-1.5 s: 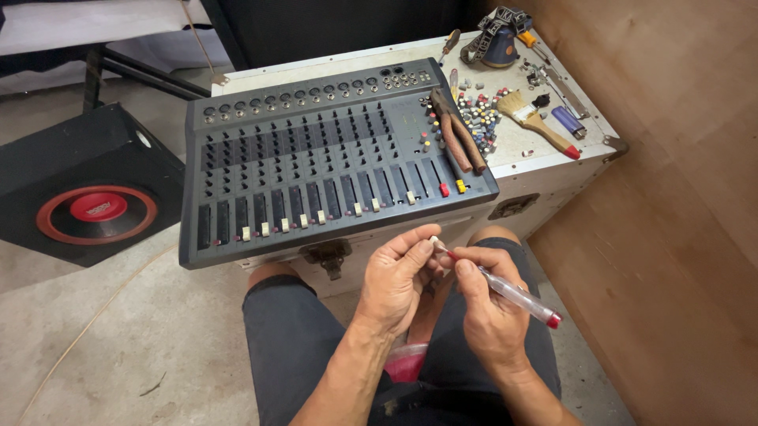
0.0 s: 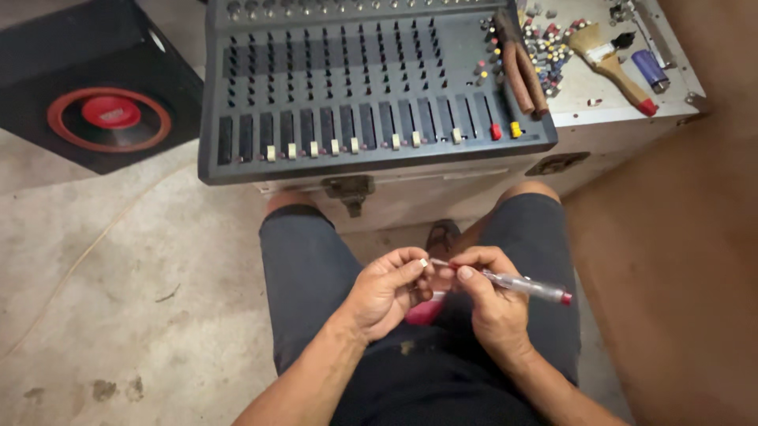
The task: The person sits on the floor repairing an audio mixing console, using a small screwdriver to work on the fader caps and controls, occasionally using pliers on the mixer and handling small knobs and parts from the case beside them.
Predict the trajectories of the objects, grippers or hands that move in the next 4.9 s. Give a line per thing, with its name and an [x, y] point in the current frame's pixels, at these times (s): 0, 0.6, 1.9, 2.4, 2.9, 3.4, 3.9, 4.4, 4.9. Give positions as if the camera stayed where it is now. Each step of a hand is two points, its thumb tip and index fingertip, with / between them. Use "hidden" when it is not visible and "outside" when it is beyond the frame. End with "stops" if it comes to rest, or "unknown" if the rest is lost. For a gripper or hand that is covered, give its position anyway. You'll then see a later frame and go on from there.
clear and red tester screwdriver: [506, 280] [503, 292] [486, 293] [486, 283] [489, 282] [486, 288] [482, 290] [474, 289] [487, 289]
small white button cap: [424, 263] [429, 270] [422, 264] [417, 259] [408, 253] [410, 253] [417, 257] [415, 258] [408, 252]
left hand: [416, 264]/[422, 262] [420, 270]/[425, 266] [411, 263]/[422, 255] [410, 259]/[418, 256] [400, 251]/[409, 252] [402, 252]/[414, 250] [408, 257]/[421, 256] [406, 257]/[417, 258] [400, 253]/[410, 250]
right hand: [464, 268]/[462, 261] [449, 277]/[453, 270] [432, 275]/[435, 271] [437, 267]/[436, 264] [443, 269]/[443, 262] [439, 271]/[442, 264] [435, 271]/[438, 265] [430, 269]/[432, 263] [440, 271]/[443, 263]

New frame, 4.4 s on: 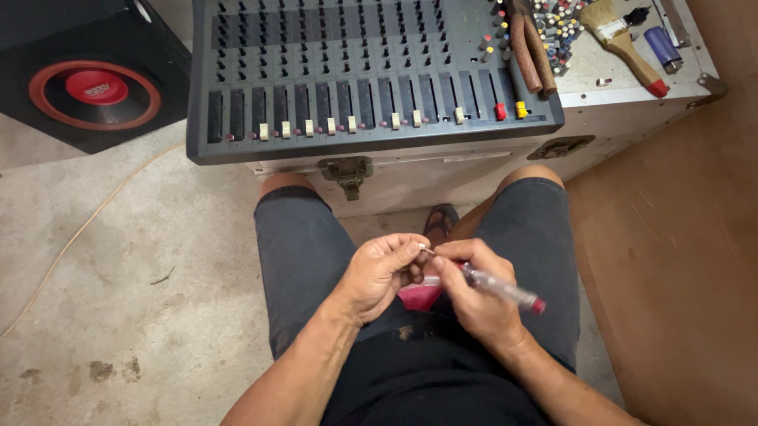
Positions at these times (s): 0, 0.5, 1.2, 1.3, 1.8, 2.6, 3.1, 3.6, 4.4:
clear and red tester screwdriver: [483, 279] [497, 279] [497, 263] [496, 263] [494, 267] [540, 201] [597, 195] [607, 181] [581, 179]
small white button cap: [422, 246] [415, 241] [421, 247] [421, 247] [424, 249] [467, 179] hidden hidden hidden
left hand: [413, 245]/[424, 247] [407, 241]/[418, 238] [416, 250]/[420, 242] [417, 252]/[421, 243] [413, 249]/[423, 242] [460, 181]/[467, 179] [509, 137]/[512, 133] [570, 109]/[564, 106] [564, 104]/[570, 99]
right hand: [438, 258]/[440, 252] [449, 260]/[452, 252] [449, 255]/[451, 251] [448, 254]/[450, 251] [445, 256]/[448, 254] [501, 188]/[496, 183] [564, 161]/[566, 159] [595, 140]/[596, 141] [567, 146]/[567, 145]

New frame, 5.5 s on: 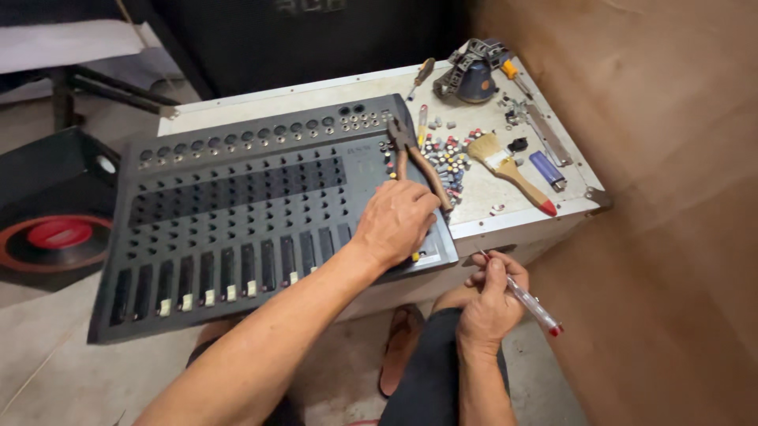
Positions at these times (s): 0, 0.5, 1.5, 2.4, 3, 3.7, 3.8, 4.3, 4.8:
clear and red tester screwdriver: [521, 295] [471, 285] [406, 267] [398, 263] [454, 189] [407, 182] [403, 182] [325, 219] [320, 257]
pliers with brown handles: [413, 161] [413, 161] [413, 161] [413, 161] [413, 161] [419, 149] [420, 147] [390, 147] [378, 226]
left hand: [431, 219]/[433, 209] [324, 246]/[324, 237] [342, 266]/[345, 248] [346, 257]/[350, 234] [438, 198]/[437, 181] [399, 193]/[396, 180] [394, 191]/[391, 178] [338, 224]/[333, 211] [336, 276]/[334, 258]
right hand: [497, 261]/[494, 256] [434, 256]/[434, 249] [368, 258]/[372, 251] [365, 256]/[369, 247] [446, 205]/[462, 183] [413, 177]/[419, 149] [415, 176]/[426, 160] [434, 177]/[423, 158] [430, 214]/[421, 198]

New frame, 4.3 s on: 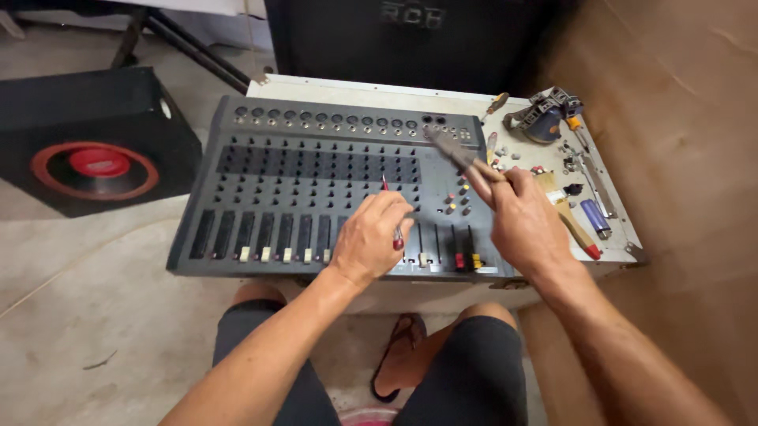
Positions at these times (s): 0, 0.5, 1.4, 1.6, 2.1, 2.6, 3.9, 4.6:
clear and red tester screwdriver: [392, 215] [375, 249] [379, 243] [380, 243] [382, 234] [369, 211] [369, 226] [369, 226]
pliers with brown handles: [471, 167] [453, 234] [406, 234] [401, 236] [407, 219] [445, 202] [408, 214] [408, 197]
small white button cap: hidden hidden hidden hidden hidden [399, 208] [361, 190] hidden
left hand: [407, 222]/[408, 210] [389, 270]/[394, 252] [395, 267]/[397, 253] [400, 262]/[397, 250] [405, 248]/[399, 228] [415, 258]/[386, 219] [357, 180]/[365, 185] [371, 214]/[372, 212]
right hand: [501, 203]/[495, 184] [504, 235]/[495, 218] [455, 229]/[435, 233] [456, 238]/[457, 226] [447, 204]/[418, 222] [499, 208]/[481, 205] [437, 241]/[430, 220] [419, 234]/[426, 213]

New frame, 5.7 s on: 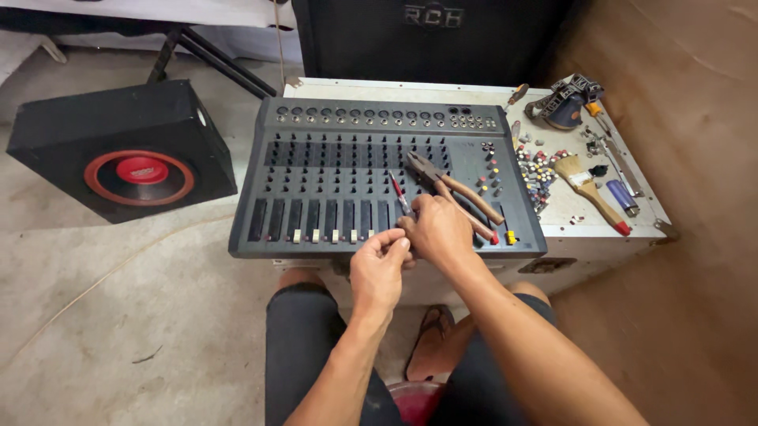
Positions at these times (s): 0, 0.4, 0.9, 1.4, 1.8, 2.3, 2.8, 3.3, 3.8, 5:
clear and red tester screwdriver: [403, 202] [439, 217] [490, 294] [516, 339] [589, 385] [592, 411] outside outside outside outside
small white button cap: hidden hidden [436, 269] [444, 280] [466, 310] [487, 324] [487, 330] [501, 345] [508, 356] [493, 346]
left hand: [403, 239]/[404, 233] [400, 256]/[402, 249] [427, 270]/[432, 261] [431, 280]/[435, 275] [457, 307]/[468, 298] [474, 324]/[479, 320] [478, 330]/[486, 319] [486, 343]/[500, 338] [499, 359]/[504, 346] [485, 345]/[492, 341]
right hand: [403, 221]/[419, 209] [445, 239]/[448, 238] [491, 311]/[490, 283] [471, 377]/[502, 332] [606, 401]/[577, 353] [563, 389]/[548, 346] [540, 388]/[547, 369] [564, 407]/[564, 392] [561, 414]/[571, 397] [554, 401]/[555, 384]

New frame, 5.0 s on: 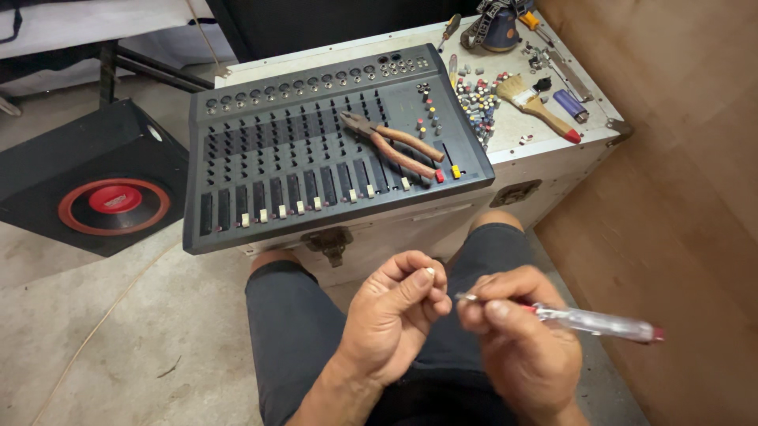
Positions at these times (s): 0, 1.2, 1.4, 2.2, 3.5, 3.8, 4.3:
clear and red tester screwdriver: [559, 317] [537, 322] [533, 304] [534, 336] [531, 323] [533, 318] [530, 328]
right hand: [492, 308]/[491, 292] [471, 297]/[476, 286] [482, 289]/[479, 279] [473, 300]/[479, 292] [467, 295]/[471, 286] stops

